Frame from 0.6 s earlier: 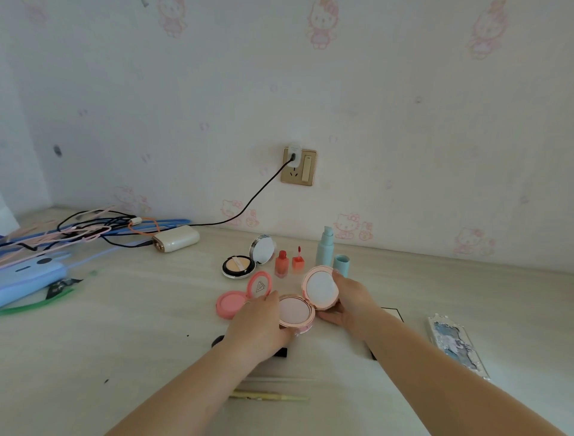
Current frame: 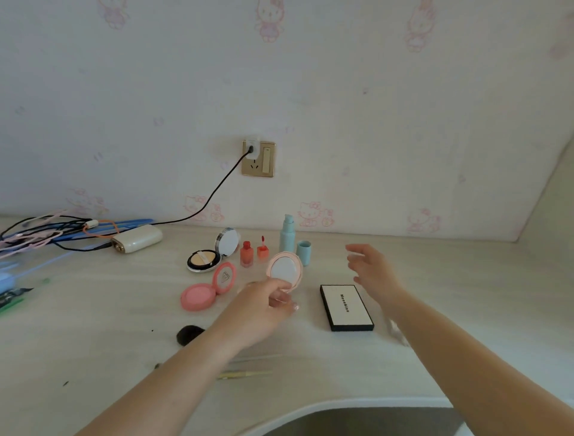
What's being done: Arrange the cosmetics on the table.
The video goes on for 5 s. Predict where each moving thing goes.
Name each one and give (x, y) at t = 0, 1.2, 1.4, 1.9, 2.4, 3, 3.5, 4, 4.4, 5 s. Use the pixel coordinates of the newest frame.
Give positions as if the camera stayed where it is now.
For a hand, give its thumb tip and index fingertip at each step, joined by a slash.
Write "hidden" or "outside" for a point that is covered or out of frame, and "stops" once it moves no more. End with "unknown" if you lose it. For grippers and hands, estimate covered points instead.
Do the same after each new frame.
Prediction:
round rose-gold powder compact: (280, 280) (269, 288) stops
black rectangular contour palette: (346, 307) (351, 285) (354, 290) (359, 295) (352, 294) (336, 291) (331, 290) stops
ornate white and blue eyeshadow palette: (397, 331) (397, 331) (397, 331) (397, 331) (397, 331) (397, 331) (397, 331) (397, 331) (397, 331) (422, 309)
left hand: (297, 304)/(294, 283) (356, 281)/(369, 285) (354, 287)/(371, 292) (327, 292)/(349, 291) (324, 305)/(339, 295) (311, 299)/(312, 291) (310, 289)/(308, 283) (312, 290)/(314, 283) (362, 306)/(356, 285) (413, 317)/(426, 301)
right hand: (351, 257)/(344, 245) (356, 314)/(356, 279) (352, 303)/(349, 285) (396, 281)/(373, 277) (383, 273)/(371, 275) (361, 266)/(352, 279) (362, 275)/(347, 273) (359, 283)/(357, 279) (428, 290)/(418, 276) (414, 321)/(413, 299)

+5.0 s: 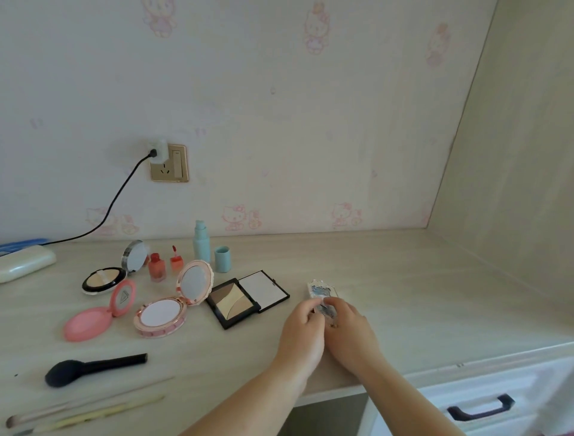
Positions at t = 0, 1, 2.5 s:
ornate white and blue eyeshadow palette: (324, 302) (336, 297) (321, 278)
left hand: (315, 311)/(328, 294) (344, 290)/(355, 287) (324, 308)/(327, 287)
right hand: (320, 314)/(322, 293) (341, 304)/(336, 289) (343, 252)/(336, 274)

